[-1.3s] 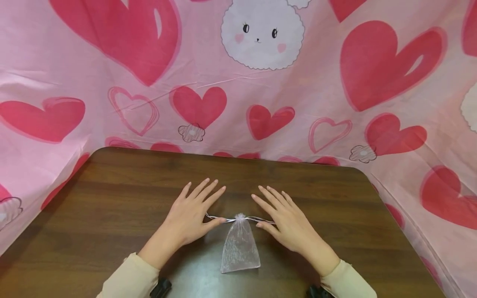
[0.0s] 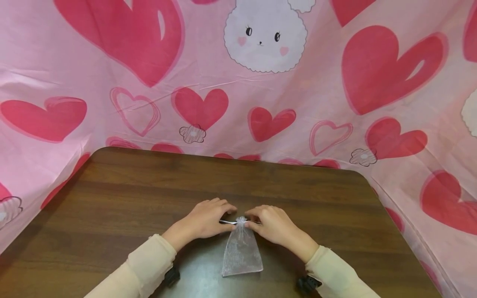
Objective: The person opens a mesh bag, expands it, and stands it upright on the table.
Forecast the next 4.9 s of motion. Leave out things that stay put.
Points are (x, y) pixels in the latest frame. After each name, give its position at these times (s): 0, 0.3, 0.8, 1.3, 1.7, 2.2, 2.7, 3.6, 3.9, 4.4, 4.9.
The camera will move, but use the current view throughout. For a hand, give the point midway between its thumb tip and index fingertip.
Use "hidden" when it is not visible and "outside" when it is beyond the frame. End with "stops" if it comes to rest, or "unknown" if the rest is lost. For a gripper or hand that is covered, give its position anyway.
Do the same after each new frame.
white mesh drawstring bag: (241, 250) (242, 251) (242, 250) (244, 245) (241, 243) (240, 237) (241, 236) (238, 232) stops
left hand: (236, 222) (236, 224) (235, 227) (239, 219) (238, 219) (236, 217) (239, 218) (235, 215) (234, 215) (232, 214) (230, 211)
right hand: (245, 222) (243, 225) (246, 226) (247, 223) (247, 225) (248, 220) (249, 220) (250, 220) (251, 219) (253, 218) (257, 217)

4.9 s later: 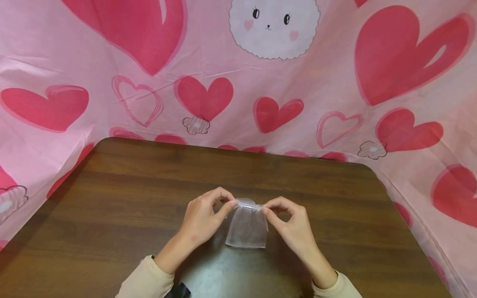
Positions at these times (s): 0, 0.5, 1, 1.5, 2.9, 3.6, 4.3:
white mesh drawstring bag: (247, 225) (248, 225) (248, 227) (251, 226) (249, 236) (247, 231) (245, 220)

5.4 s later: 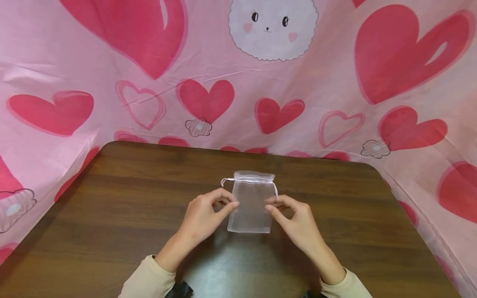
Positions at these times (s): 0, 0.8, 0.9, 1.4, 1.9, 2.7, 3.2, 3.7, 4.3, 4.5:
white mesh drawstring bag: (251, 204) (258, 193) (260, 192) (258, 201) (249, 209) (250, 216) (250, 224) (252, 222) (251, 227) (252, 228)
left hand: (237, 206) (235, 201) (236, 203) (243, 210) (235, 203) (237, 206) (246, 215) (247, 217) (250, 219) (248, 222)
right hand: (266, 208) (272, 204) (274, 202) (270, 205) (273, 203) (266, 208) (263, 215) (261, 216) (257, 221) (256, 220)

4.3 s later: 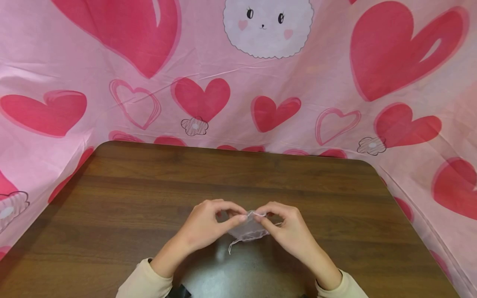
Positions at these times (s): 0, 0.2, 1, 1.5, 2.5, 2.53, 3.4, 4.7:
white mesh drawstring bag: (248, 226) (249, 227) (247, 211) (246, 208) (251, 215) (251, 215) (249, 221) (249, 230)
left hand: (247, 219) (246, 221) (235, 202) (239, 205) (247, 215) stops
right hand: (254, 221) (254, 220) (262, 208) (255, 212) (255, 217) stops

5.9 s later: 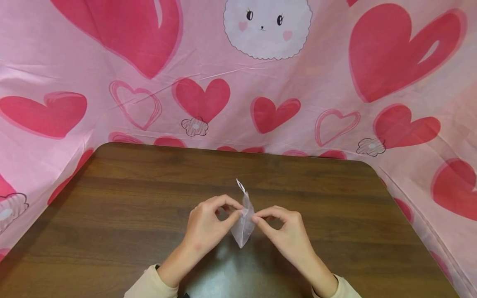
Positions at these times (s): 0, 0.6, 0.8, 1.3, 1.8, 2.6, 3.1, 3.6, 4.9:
white mesh drawstring bag: (244, 222) (250, 221) (249, 225) (243, 219) (250, 211) (241, 219) (246, 221) stops

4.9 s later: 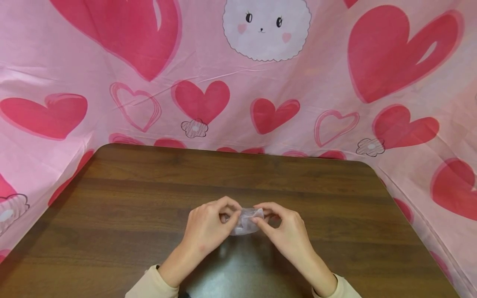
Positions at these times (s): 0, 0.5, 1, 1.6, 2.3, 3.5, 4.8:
white mesh drawstring bag: (246, 221) (247, 223) (245, 225) (245, 225) (244, 233) (246, 229) (245, 230)

